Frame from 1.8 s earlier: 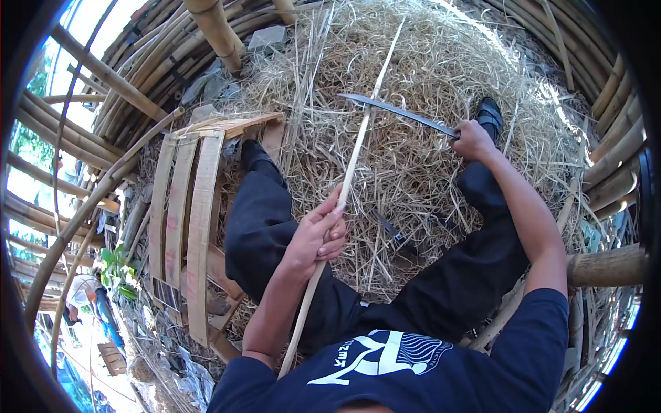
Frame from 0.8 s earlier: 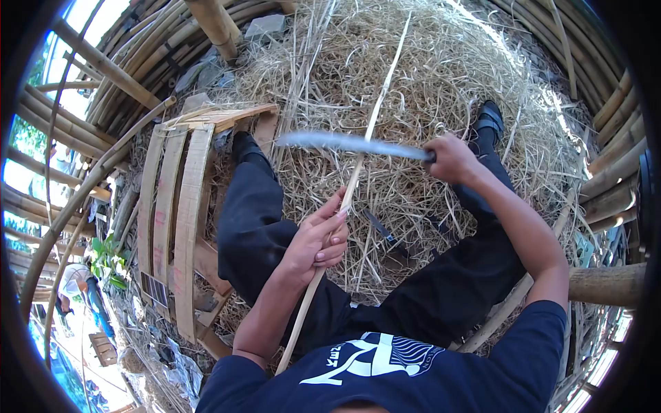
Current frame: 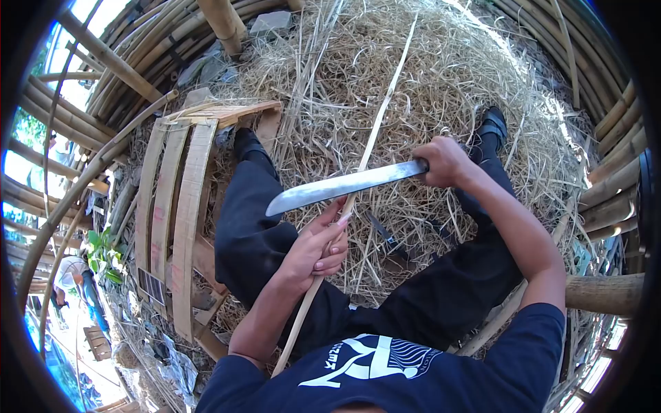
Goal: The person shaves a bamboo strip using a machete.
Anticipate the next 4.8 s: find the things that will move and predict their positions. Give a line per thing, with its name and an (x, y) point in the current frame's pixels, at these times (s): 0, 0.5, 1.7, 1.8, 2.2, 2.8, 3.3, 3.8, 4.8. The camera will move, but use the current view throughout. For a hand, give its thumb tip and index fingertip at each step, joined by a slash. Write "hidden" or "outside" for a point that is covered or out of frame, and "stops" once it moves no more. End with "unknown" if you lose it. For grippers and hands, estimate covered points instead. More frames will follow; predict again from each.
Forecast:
long thin bamboo strip: (362, 168) (351, 194) (360, 190) (357, 197) (360, 188) (355, 194) (365, 213) (367, 207) (372, 199)
black-handled machete: (367, 179) (443, 133) (377, 160) (376, 178) (393, 135) (395, 138) (422, 106) (388, 132) (375, 150)
left hand: (345, 223)/(351, 201) (342, 223)/(350, 200) (351, 223)/(363, 221) (350, 225)/(361, 222) (350, 224)/(362, 219) (347, 230)/(358, 224) (362, 237)/(372, 230) (355, 271)/(359, 248) (156, 283)/(136, 302)
right hand: (426, 168)/(426, 166) (467, 140)/(474, 144) (437, 166)/(434, 164) (432, 167)/(431, 165) (441, 158)/(439, 153) (448, 154)/(448, 150) (420, 123)/(418, 148) (378, 154)/(392, 164) (370, 179)/(378, 185)

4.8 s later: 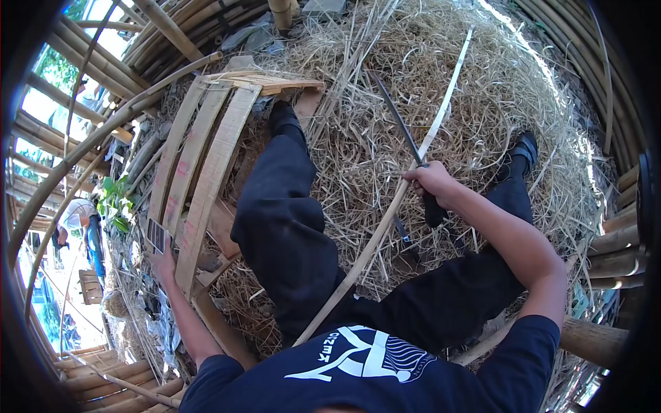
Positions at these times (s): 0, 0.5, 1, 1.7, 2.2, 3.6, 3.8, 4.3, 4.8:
black smartphone: (157, 235) (154, 234) (154, 232) (150, 201) (147, 204) (165, 240) (164, 240) (165, 241) (168, 245)
left hand: (165, 237)/(140, 252) (171, 230)/(146, 238) (165, 234)/(167, 243) (174, 207)/(144, 207) (170, 208)/(144, 212) (162, 224)/(159, 239) (165, 223)/(155, 239) (164, 221)/(149, 229) (158, 210)/(140, 221)

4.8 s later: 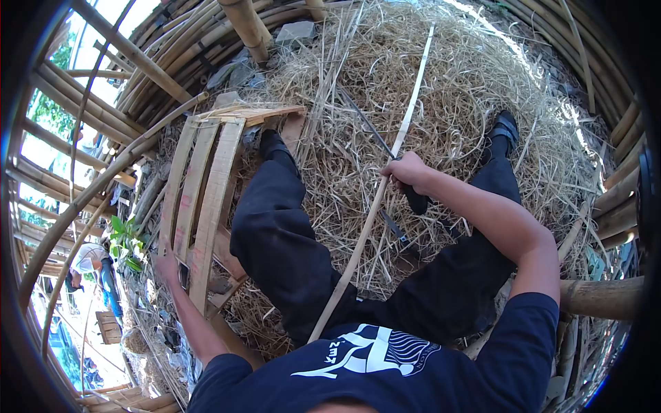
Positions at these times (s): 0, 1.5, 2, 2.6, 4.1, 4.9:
long thin bamboo strip: (381, 190) (357, 207) (354, 228) (376, 178) (367, 181) (363, 184)
black-handled machete: (386, 148) (359, 178) (340, 219) (406, 123) (389, 149) (397, 126)
left hand: (168, 241)/(152, 254) (322, 311)/(318, 312) (313, 343)/(310, 343) (345, 250)/(351, 260) (354, 208)/(362, 200) (345, 212)/(364, 209)
right hand: (382, 171)/(390, 178) (351, 211)/(358, 219) (342, 254)/(348, 258) (390, 133)/(396, 145) (434, 175)/(435, 173) (438, 151)/(441, 151)

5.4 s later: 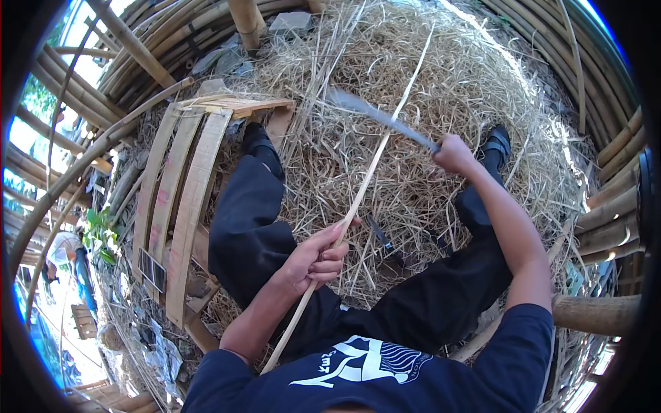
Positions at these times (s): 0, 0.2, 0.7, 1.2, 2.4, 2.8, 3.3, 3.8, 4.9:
long thin bamboo strip: (362, 191) (362, 186) (360, 187) (361, 184) (358, 219) (372, 200) (379, 199) (361, 197) (368, 200)
black-handled machete: (397, 125) (417, 113) (408, 118) (424, 113) (375, 173) (404, 162) (407, 143) (396, 149) (375, 186)
left hand: (336, 228)/(357, 223) (336, 228)/(356, 222) (337, 234)/(354, 228) (336, 238)/(351, 230) (368, 202)/(374, 211) (368, 220)/(372, 223) (382, 221)/(385, 227) (371, 187)/(369, 198) (367, 201)/(363, 204)
right hand: (437, 154)/(439, 151) (449, 151)/(454, 150) (444, 155)/(447, 155) (459, 151)/(464, 151) (363, 192)/(366, 203) (394, 176)/(408, 196) (389, 158)/(393, 169) (409, 185)/(428, 193) (428, 192)/(428, 188)

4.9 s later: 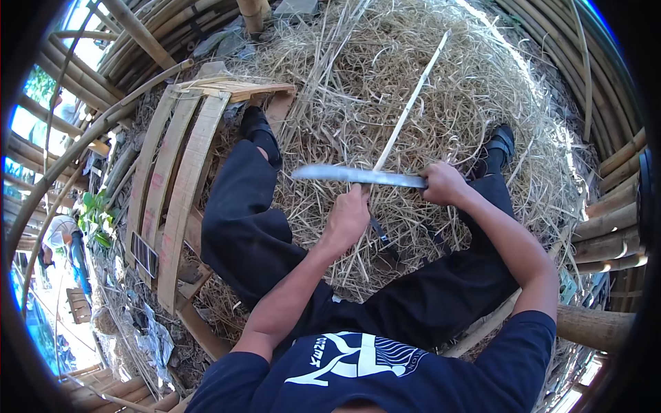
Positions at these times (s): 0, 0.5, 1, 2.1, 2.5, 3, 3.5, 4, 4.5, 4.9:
long thin bamboo strip: (366, 191) (369, 189) (370, 188) (363, 193) (356, 189) (364, 198) (368, 187) (363, 189) (371, 192) (383, 161)
black-handled machete: (374, 178) (400, 156) (454, 113) (389, 175) (378, 170) (412, 144) (409, 136) (444, 108) (438, 115) (408, 144)
left hand: (365, 193)/(360, 195) (367, 195)/(362, 198) (368, 198)/(364, 198) (357, 201)/(371, 192) (351, 200)/(364, 188) (362, 206)/(375, 202) (362, 205)/(376, 198) (356, 207)/(370, 200) (361, 217)/(374, 200) (356, 217)/(357, 189)
right hand: (428, 187)/(428, 182) (447, 179)/(447, 173) (475, 154)/(481, 154) (448, 193)/(450, 185) (421, 210)/(444, 202) (453, 185)/(470, 190) (448, 179)/(462, 186) (470, 145)/(479, 156) (468, 145)/(481, 159) (455, 170)/(472, 175)

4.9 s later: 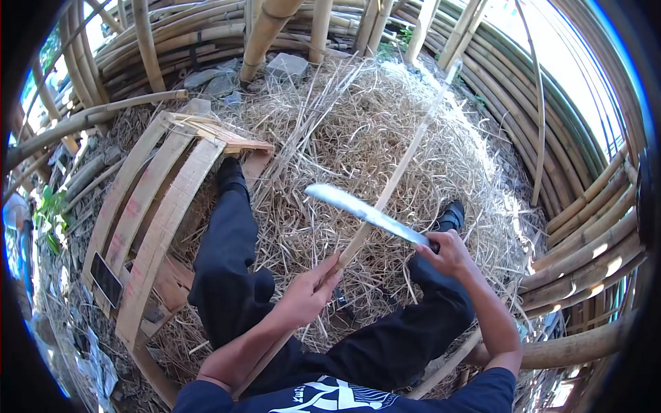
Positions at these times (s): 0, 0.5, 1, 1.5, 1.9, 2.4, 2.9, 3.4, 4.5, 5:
long thin bamboo strip: (364, 233) (349, 241) (354, 243) (360, 233) (357, 239) (348, 239) (353, 239) (340, 247) (365, 255) (365, 258)
black-handled machete: (380, 220) (423, 159) (371, 226) (427, 169) (396, 194) (371, 207) (385, 197) (406, 174) (468, 187) (423, 184)
left hand: (338, 278)/(338, 255) (324, 288)/(324, 268) (328, 286)/(325, 264) (328, 287)/(325, 264) (324, 291)/(323, 267) (321, 284)/(318, 260) (327, 285)/(323, 263) (317, 292)/(322, 269) (323, 318)/(332, 291) (314, 316)/(315, 311)
right hand: (419, 243)/(431, 246) (440, 188)/(445, 204) (405, 244)/(422, 239) (442, 209)/(444, 217) (424, 218)/(437, 222) (406, 228)/(419, 225) (416, 227)/(422, 231) (427, 201)/(433, 216) (450, 185)/(428, 197) (400, 195)/(402, 210)

